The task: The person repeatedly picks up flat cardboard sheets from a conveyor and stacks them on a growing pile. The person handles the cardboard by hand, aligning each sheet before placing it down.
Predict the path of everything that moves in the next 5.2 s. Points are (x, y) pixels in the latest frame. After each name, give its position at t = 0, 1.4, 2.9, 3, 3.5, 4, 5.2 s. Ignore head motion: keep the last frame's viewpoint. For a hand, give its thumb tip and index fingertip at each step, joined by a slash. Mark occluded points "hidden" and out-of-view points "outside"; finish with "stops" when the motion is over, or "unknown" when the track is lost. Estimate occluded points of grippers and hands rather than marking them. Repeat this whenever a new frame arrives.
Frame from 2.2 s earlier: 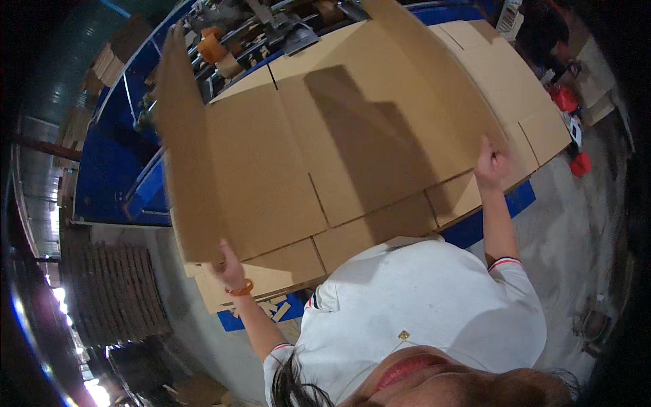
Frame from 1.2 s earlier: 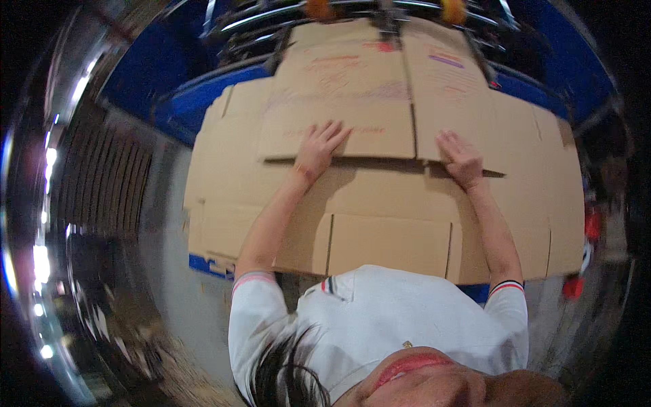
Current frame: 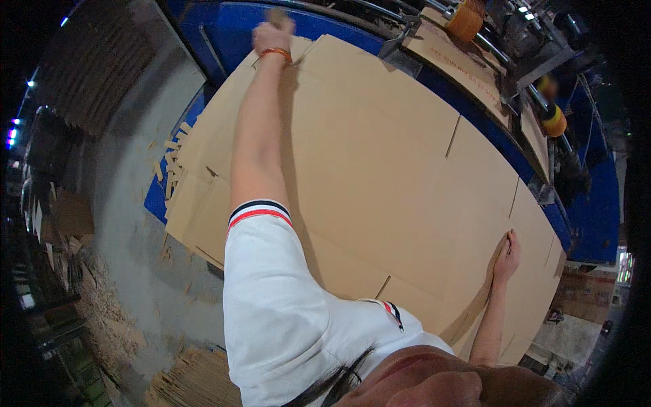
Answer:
printed cardboard box blank: (392, 188) (394, 232) (441, 325) (445, 322) (480, 315) (461, 268) (439, 235)
left hand: (278, 22)/(261, 31) (238, 138)/(195, 126) (164, 247)/(147, 210) (175, 228)/(163, 197) (296, 250)/(302, 230) (324, 274)/(366, 272) (323, 104)/(295, 117)
right hand: (509, 242)/(510, 234) (502, 265)/(508, 257) (477, 370)/(476, 364) (469, 370)/(470, 364) (482, 346)/(496, 341) (420, 328)/(435, 313) (508, 246)/(500, 249)

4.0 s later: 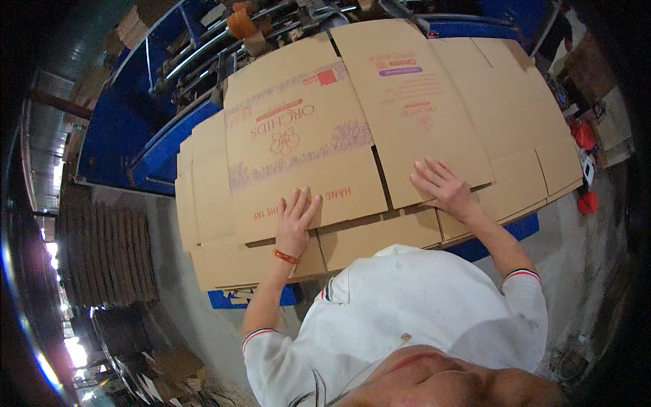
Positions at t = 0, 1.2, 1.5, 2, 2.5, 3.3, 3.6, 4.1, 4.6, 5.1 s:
printed cardboard box blank: (351, 127) (352, 126) (351, 129) (352, 116) (327, 77) (287, 37) (287, 37) (287, 37) hidden hidden
printed cardboard box blank: (381, 229) (381, 229) (381, 229) (381, 229) (381, 229) (328, 170) (325, 171) (318, 180) (330, 160) (337, 170)
left hand: (302, 223)/(319, 197) (225, 140)/(227, 160) (227, 137)/(228, 157) (333, 231)/(314, 197) (314, 157)/(302, 128) (198, 219)/(191, 227) (196, 222)/(190, 226) (141, 321)/(137, 253) (186, 246)/(171, 236) (199, 236)/(191, 233)
right hand: (426, 200)/(415, 176) (446, 67)/(451, 76) (444, 71)/(450, 74) (429, 214)/(427, 175) (406, 126)/(401, 92) (419, 140)/(416, 122) (420, 138)/(417, 124) (464, 170)/(466, 154) (558, 205)/(553, 203) (515, 204)/(525, 194)

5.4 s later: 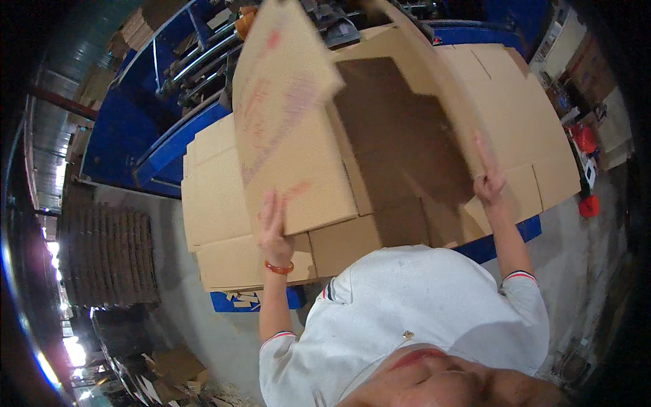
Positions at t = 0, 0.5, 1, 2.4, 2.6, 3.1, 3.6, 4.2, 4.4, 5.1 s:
printed cardboard box blank: (361, 127) (359, 127) (317, 79) (297, 43) (297, 43) hidden hidden hidden hidden hidden
printed cardboard box blank: (366, 229) (366, 229) (366, 229) (317, 185) (323, 180) (340, 159) (349, 132) (329, 82) (312, 65) (292, 45)
printed cardboard box blank: hidden hidden hidden hidden hidden (352, 175) (352, 175) (352, 175) (352, 175) (320, 178)
left hand: (281, 225)/(277, 201) (304, 222)/(319, 196) (287, 140)/(296, 118) (180, 303)/(162, 285) (226, 287)/(202, 276) (200, 244)/(195, 242) (300, 228)/(316, 207) (286, 148)/(294, 126) (266, 146)/(260, 129) (172, 232)/(166, 241)
right hand: (479, 163)/(476, 141) (434, 196)/(423, 175) (403, 104)/(390, 88) (519, 184)/(532, 179) (552, 201)/(556, 205) (528, 202)/(533, 193) (432, 194)/(434, 167) (395, 121)/(389, 97) (404, 116)/(402, 93) (458, 143)/(459, 130)

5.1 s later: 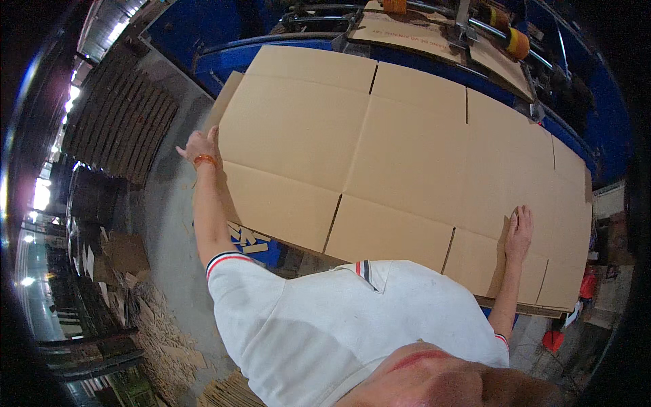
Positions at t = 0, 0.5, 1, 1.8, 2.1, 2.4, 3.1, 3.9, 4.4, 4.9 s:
printed cardboard box blank: (397, 168) (398, 170) (416, 161) (438, 152) (440, 139) (431, 101) (423, 29) (423, 29) (423, 29) hidden
printed cardboard box blank: hidden hidden (420, 243) (420, 243) (420, 243) (420, 243) (372, 151) (350, 131) (406, 156) (402, 157)
left hand: (214, 127)/(201, 133) (181, 226)/(177, 176) (218, 144)/(206, 130) (355, 203)/(384, 198) (359, 187)/(389, 178) (382, 139)/(407, 125) (271, 91)/(253, 89) (287, 53)/(280, 54) (216, 78)/(214, 93) (222, 75)/(208, 94)
right hand: (515, 218)/(521, 208) (531, 284)/(540, 292) (536, 314)/(536, 308) (447, 252)/(459, 227) (452, 234)/(463, 207) (468, 179)/(477, 151) (503, 172)/(507, 163) (523, 187)/(523, 175) stops

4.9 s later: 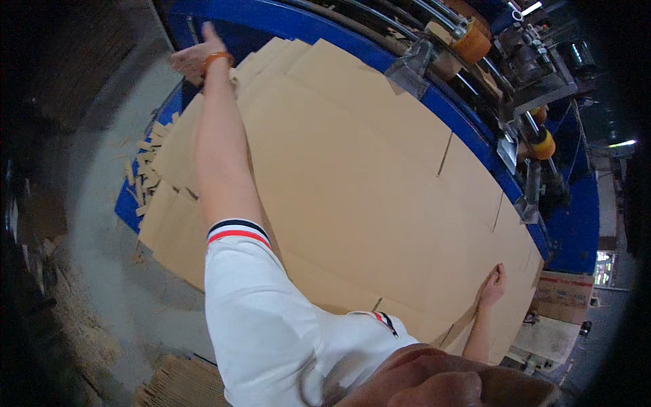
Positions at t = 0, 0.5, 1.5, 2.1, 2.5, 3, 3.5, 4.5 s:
printed cardboard box blank: (392, 209) (402, 237) (490, 320) (481, 337) (497, 334) (486, 281) (477, 281) (460, 220)
left hand: (216, 27)/(185, 47) (251, 86)/(223, 99) (317, 290)/(318, 226) (243, 283)/(230, 250) (301, 279)/(296, 262) (362, 293)/(396, 291) (353, 298)/(395, 296) (400, 220)/(428, 219)
right hand: (496, 275)/(499, 267) (492, 266)/(496, 260) (466, 319)/(473, 314) (469, 368)/(468, 360) (493, 352)/(501, 350) (442, 334)/(464, 320) (434, 336)/(453, 321) (468, 276)/(485, 264)

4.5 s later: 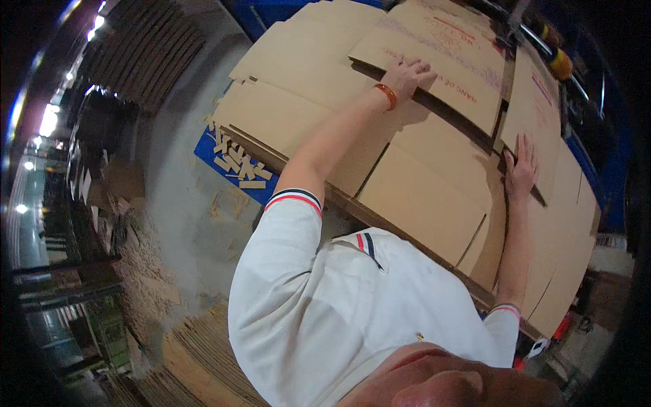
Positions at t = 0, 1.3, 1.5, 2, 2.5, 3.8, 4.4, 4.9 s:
printed cardboard box blank: (473, 81) (496, 34) (496, 34) (496, 34) hidden hidden hidden hidden
printed cardboard box blank: (417, 168) (435, 122) (434, 123) (456, 140) (496, 144) (489, 82) (493, 38) (493, 38)
printed cardboard box blank: hidden hidden hidden hidden (363, 192) (363, 192) (363, 192) (432, 129)
left hand: (413, 79)/(436, 75) (274, 26)/(252, 26) (271, 3)/(257, 6) (287, 125)/(277, 93) (282, 64)/(279, 58) (426, 80)/(452, 80) (361, 45)/(353, 32) (270, 50)/(252, 52)
right hand: (507, 151)/(521, 135) (516, 147)/(527, 143) (508, 185)/(518, 177) (530, 332)/(528, 332) (529, 317)/(535, 318) (519, 151)/(518, 128) (527, 141)/(548, 143) (525, 140)/(542, 139)

